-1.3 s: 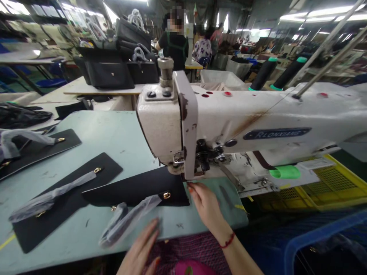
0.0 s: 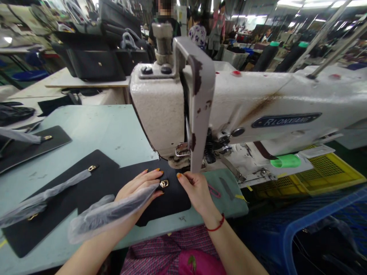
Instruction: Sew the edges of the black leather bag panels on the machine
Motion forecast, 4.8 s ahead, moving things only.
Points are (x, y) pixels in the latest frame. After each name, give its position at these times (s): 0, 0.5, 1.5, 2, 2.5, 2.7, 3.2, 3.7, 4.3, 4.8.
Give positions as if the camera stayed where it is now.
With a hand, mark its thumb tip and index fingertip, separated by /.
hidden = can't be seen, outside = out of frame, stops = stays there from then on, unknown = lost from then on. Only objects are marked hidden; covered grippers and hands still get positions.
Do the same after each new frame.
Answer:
black leather bag panel with plastic-wrapped handle: (138, 192) (133, 188) (128, 191) (131, 188) (130, 189) (130, 188) (132, 180) (133, 177) (138, 179) (138, 179)
left hand: (158, 191)/(159, 184) (156, 183)/(156, 175) (156, 183)/(157, 170) (157, 183)/(159, 175) (156, 181)/(160, 178) (157, 178)/(160, 176) (156, 170)/(156, 170) unknown
right hand: (178, 175)/(185, 188) (180, 187)/(185, 200) (179, 190)/(177, 200) (179, 190)/(180, 202) (179, 189)/(180, 201) (178, 187)/(179, 199) (177, 177)/(179, 189) (175, 170)/(176, 183) (176, 171)/(179, 188) (179, 174)/(181, 188)

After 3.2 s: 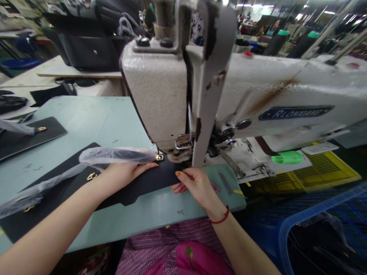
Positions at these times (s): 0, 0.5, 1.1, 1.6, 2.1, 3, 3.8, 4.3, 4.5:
black leather bag panel with plastic-wrapped handle: (130, 174) (131, 171) (137, 173) (136, 173) (135, 175) (132, 177) (139, 192) (134, 203) (145, 208)
right hand: (176, 171)/(178, 184) (175, 164)/(176, 178) (175, 166)/(178, 182) (178, 169)/(181, 183) (179, 172)/(176, 183) (174, 194)/(173, 205) (170, 165)/(161, 164) (166, 167)/(167, 182) (168, 169)/(172, 184)

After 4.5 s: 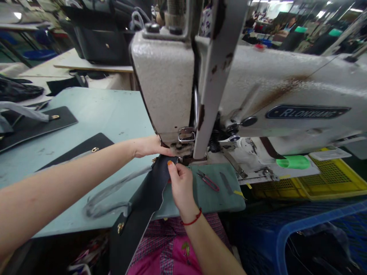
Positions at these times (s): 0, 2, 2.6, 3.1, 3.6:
black leather bag panel with plastic-wrapped handle: (146, 199) (174, 206) (172, 192) (169, 176) (168, 168)
left hand: (171, 155)/(175, 145) (166, 193)/(168, 174) (168, 168)/(171, 163) unknown
right hand: (170, 163)/(173, 178) (183, 193)/(188, 206) (179, 176)/(183, 187) (177, 162)/(181, 174) (181, 158)/(182, 171)

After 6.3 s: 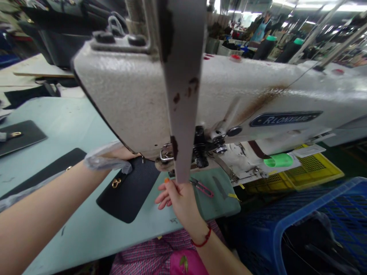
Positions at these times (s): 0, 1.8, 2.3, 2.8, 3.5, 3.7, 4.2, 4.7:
black leather bag panel with plastic-wrapped handle: hidden (153, 180) (154, 179) (154, 180) (155, 175) (155, 175) (162, 182) (161, 181)
right hand: (165, 177)/(158, 192) (238, 175)/(230, 167) (165, 180)/(167, 193) (164, 179)/(170, 194) (166, 174)/(174, 188) (166, 174)/(171, 188) (181, 168)/(186, 174) (178, 168)/(186, 178)

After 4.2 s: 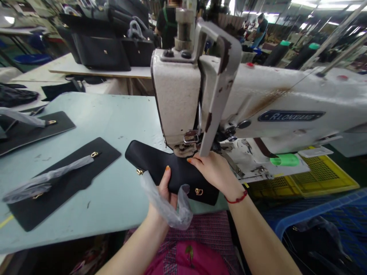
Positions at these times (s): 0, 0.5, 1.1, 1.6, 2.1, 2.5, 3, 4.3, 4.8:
black leather bag panel with plastic-wrapped handle: (173, 171) (172, 170) (171, 168) (169, 160) (165, 154) (166, 153) (166, 155) (165, 153) (162, 150)
left hand: (173, 168)/(170, 161) (176, 169)/(171, 161) (174, 166)/(172, 158) (166, 155)/(167, 146) unknown
right hand: (191, 160)/(195, 166) (189, 160)/(195, 170) (187, 161)/(191, 171) (182, 163)/(185, 177) (181, 170)/(182, 182) (181, 177)/(179, 187) (181, 182)/(177, 195) (182, 178)/(180, 189) (181, 166)/(177, 177)

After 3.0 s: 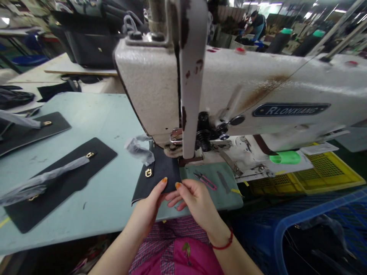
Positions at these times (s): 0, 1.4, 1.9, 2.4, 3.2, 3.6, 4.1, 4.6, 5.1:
black leather bag panel with plastic-wrapped handle: (161, 154) (159, 152) (156, 149) (151, 148) (138, 155) (137, 165) (135, 163) (124, 172) (127, 186)
right hand: (175, 182)/(172, 195) (176, 178)/(175, 189) (175, 166)/(172, 176) (175, 173)/(170, 181) (173, 187)/(172, 195) (183, 179)/(177, 181) (168, 164)/(171, 179) (171, 165)/(176, 180) (173, 161)/(183, 175)

